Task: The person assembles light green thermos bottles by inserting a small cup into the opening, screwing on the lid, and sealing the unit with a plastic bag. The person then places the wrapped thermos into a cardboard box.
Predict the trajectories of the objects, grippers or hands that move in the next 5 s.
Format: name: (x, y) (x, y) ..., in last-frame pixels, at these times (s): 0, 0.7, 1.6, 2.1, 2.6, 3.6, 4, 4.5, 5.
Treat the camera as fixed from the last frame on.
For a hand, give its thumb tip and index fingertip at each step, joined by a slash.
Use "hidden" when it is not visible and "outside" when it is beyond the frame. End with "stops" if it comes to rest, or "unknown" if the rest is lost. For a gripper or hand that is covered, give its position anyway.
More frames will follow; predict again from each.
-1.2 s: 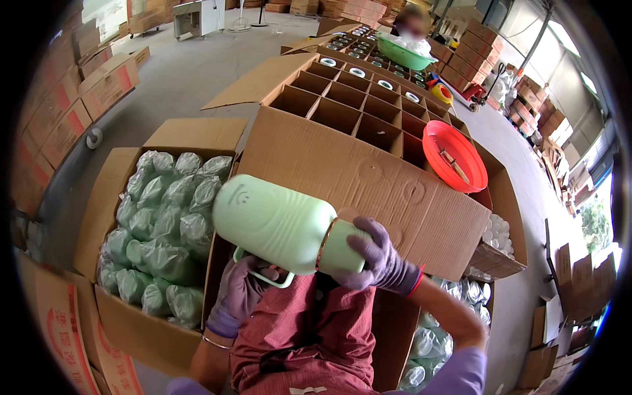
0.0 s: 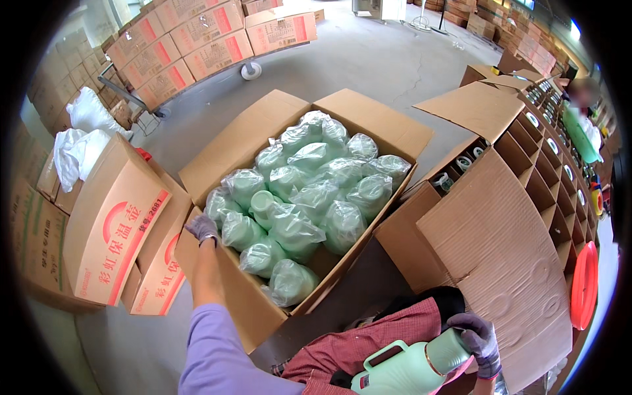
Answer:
light green thermos bottle: (410, 367) (411, 368) (404, 372) (394, 366) (394, 366) (394, 366) (389, 357) (298, 280) (318, 234)
clear plastic bag: (220, 204) (223, 201) (207, 186) (508, 132) (520, 144) (456, 321) (398, 355) (300, 290) (325, 234)
left hand: (209, 217)/(202, 213) (202, 189)/(207, 185) (178, 173)/(182, 170) (436, 61)/(481, 77) (492, 230)/(489, 164) (371, 342)/(375, 341) (362, 355)/(372, 338) (283, 307)/(294, 304) (318, 263)/(311, 262)
right hand: (463, 334)/(454, 322) (464, 326)/(462, 313) (461, 312)/(460, 298) (384, 293)/(433, 225) (519, 223)/(508, 218) outside/(409, 394) outside (368, 315)/(371, 308) (414, 307)/(417, 292)

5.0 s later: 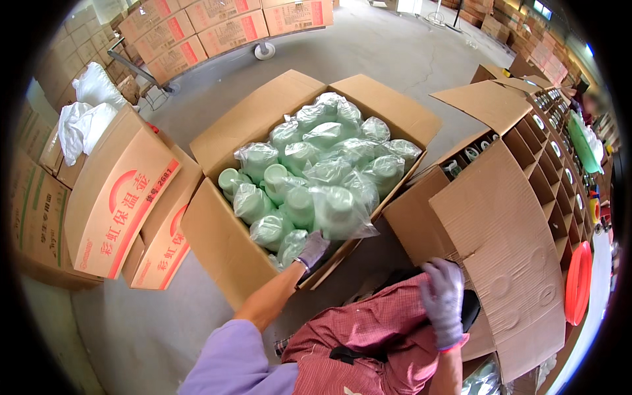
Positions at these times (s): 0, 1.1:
light green thermos bottle: (331, 210) (337, 227)
clear plastic bag: (339, 210) (340, 227)
left hand: (330, 238)/(322, 237) (226, 165)/(219, 161)
right hand: (425, 283)/(429, 268) (486, 279)/(487, 273)

